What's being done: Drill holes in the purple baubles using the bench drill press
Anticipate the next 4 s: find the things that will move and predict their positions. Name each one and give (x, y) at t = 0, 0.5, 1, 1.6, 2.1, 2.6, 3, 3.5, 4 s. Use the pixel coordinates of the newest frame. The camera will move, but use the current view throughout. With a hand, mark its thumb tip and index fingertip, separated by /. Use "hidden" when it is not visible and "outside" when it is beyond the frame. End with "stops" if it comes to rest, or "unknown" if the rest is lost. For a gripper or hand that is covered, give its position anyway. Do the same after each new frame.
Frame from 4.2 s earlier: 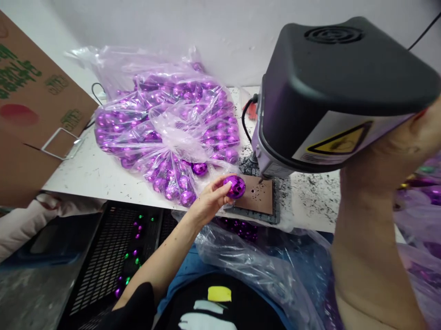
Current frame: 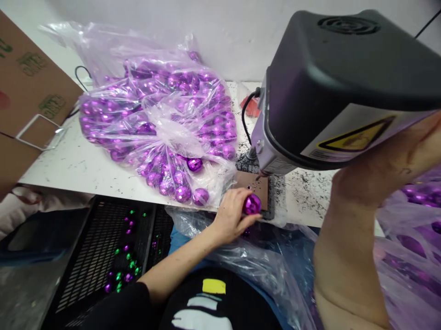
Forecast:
purple faceted bauble: (201, 196) (203, 198) (211, 187) (232, 199) (243, 188) (252, 185) stops
red drill press feed handle: hidden hidden hidden (428, 106) (430, 104) (429, 105) (382, 185) (353, 202) (339, 207)
left hand: (260, 216)/(255, 195) (205, 202)/(210, 188) (212, 193)/(218, 179) (223, 190)/(237, 189) (252, 194)/(246, 177) (262, 190)/(252, 177) stops
right hand: outside/(383, 125) (434, 102)/(375, 113) outside/(386, 123) outside/(390, 123) outside/(398, 123) (439, 84)/(391, 122) (361, 172)/(355, 168) (329, 190)/(327, 183) (309, 194)/(308, 192)

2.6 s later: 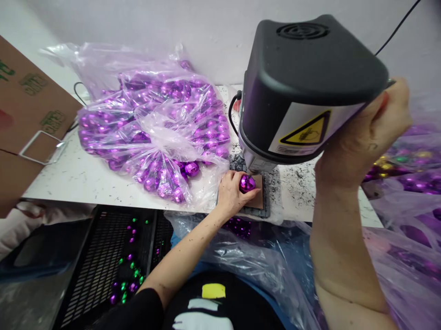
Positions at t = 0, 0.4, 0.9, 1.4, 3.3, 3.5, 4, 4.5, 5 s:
purple faceted bauble: (192, 169) (192, 169) (192, 169) (192, 169) (192, 169) (192, 169) (192, 169) (205, 171) (237, 187)
purple faceted bauble: hidden hidden hidden hidden (182, 196) (182, 196) (207, 185) (198, 188) (190, 192)
red drill press feed handle: (384, 97) (355, 175) (332, 193) (322, 200) hidden hidden hidden hidden hidden
left hand: (256, 188)/(246, 177) (254, 188)/(246, 180) (254, 188)/(247, 178) (254, 188)/(247, 179) (165, 184)/(155, 178) (176, 187)/(174, 177) (201, 195)/(202, 183) (211, 179)/(207, 162) (245, 191)/(240, 174)
right hand: (384, 78)/(358, 115) (334, 163)/(333, 161) (310, 183)/(308, 177) (295, 189)/(294, 187) unknown

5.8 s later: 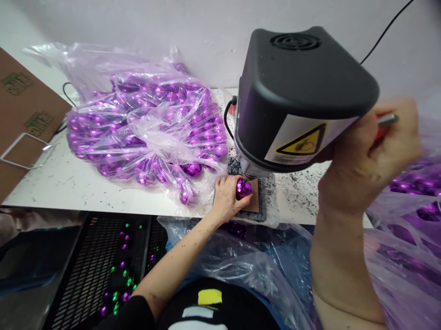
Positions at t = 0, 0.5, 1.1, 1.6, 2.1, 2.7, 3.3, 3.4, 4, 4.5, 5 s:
purple faceted bauble: (185, 196) (185, 196) (185, 196) (185, 196) (185, 196) (185, 196) (197, 188) (200, 188) (204, 192) (230, 189) (231, 187)
red drill press feed handle: (378, 130) (348, 169) (323, 201) (313, 200) hidden hidden hidden hidden hidden (383, 119) (380, 118)
left hand: (249, 193)/(244, 182) (248, 194)/(244, 181) (249, 195)/(246, 181) (249, 194)/(245, 181) (250, 194)/(244, 180) (235, 257)/(230, 237) (186, 196)/(198, 183) (189, 200)/(200, 181) (207, 195)/(207, 182) (237, 193)/(232, 179) (237, 188)/(232, 175)

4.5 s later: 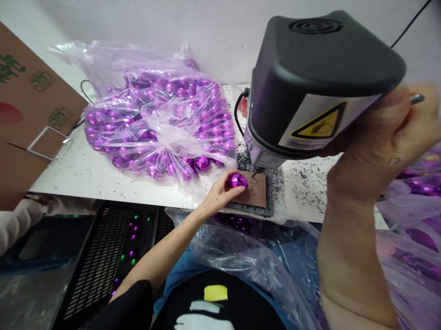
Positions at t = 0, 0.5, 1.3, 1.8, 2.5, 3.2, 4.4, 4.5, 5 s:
purple faceted bauble: (238, 182) (239, 180) (251, 182) (251, 182) (252, 182) (252, 182) (249, 220) (238, 241) hidden
red drill press feed handle: (407, 103) (399, 103) hidden hidden (354, 202) (335, 205) hidden hidden (381, 108)
left hand: (244, 186)/(239, 173) (245, 182)/(239, 169) (255, 188)/(253, 175) (258, 188)/(252, 176) (257, 188)/(252, 175) (257, 188)/(252, 175) (258, 232)/(251, 208) (247, 254)/(243, 230) (228, 247)/(230, 231)
right hand: (404, 84)/(361, 117) (399, 87)/(358, 116) (396, 70)/(346, 100) (400, 82)/(349, 108) (322, 177)/(319, 168) (315, 185)/(306, 182) (384, 78)/(359, 104) (332, 152)/(329, 157) (245, 268)/(238, 263)

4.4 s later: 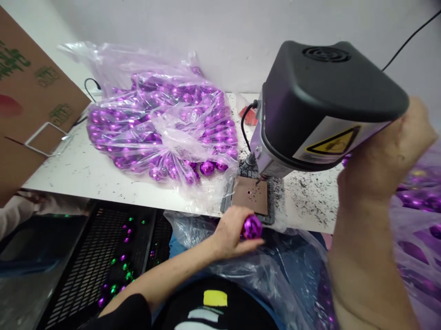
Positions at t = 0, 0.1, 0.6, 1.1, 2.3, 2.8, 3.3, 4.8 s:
purple faceted bauble: (252, 227) (239, 248) hidden hidden hidden hidden hidden hidden
knotted plastic bag of purple baubles: (163, 126) (163, 126) (163, 126) (169, 134) (174, 123) (173, 131) stops
left hand: (260, 240)/(254, 215) (247, 262)/(244, 237) (228, 253)/(230, 237) (136, 101)/(137, 105) outside outside unknown
right hand: (387, 104)/(362, 123) (337, 165)/(333, 170) (244, 277)/(237, 271) (189, 215)/(177, 192) (187, 199)/(185, 180) (187, 201)/(186, 183) (184, 208)/(178, 188) (204, 182)/(211, 166)

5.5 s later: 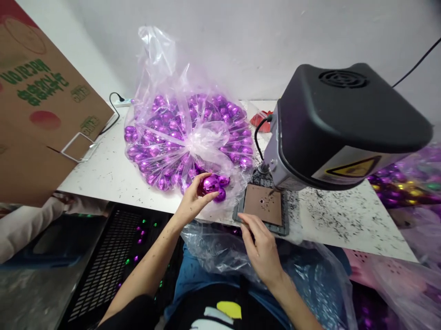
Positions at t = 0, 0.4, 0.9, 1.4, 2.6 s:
purple faceted bauble: (211, 184) (233, 205) (256, 226) (229, 184) (255, 196)
left hand: (218, 192)/(213, 174) (233, 205)/(236, 193) (262, 238)/(260, 215) (237, 187)/(233, 178) (259, 200)/(256, 185)
right hand: (241, 226)/(234, 215) (238, 235)/(230, 226) (255, 236)/(258, 214) (271, 234)/(264, 221) (274, 239)/(267, 230)

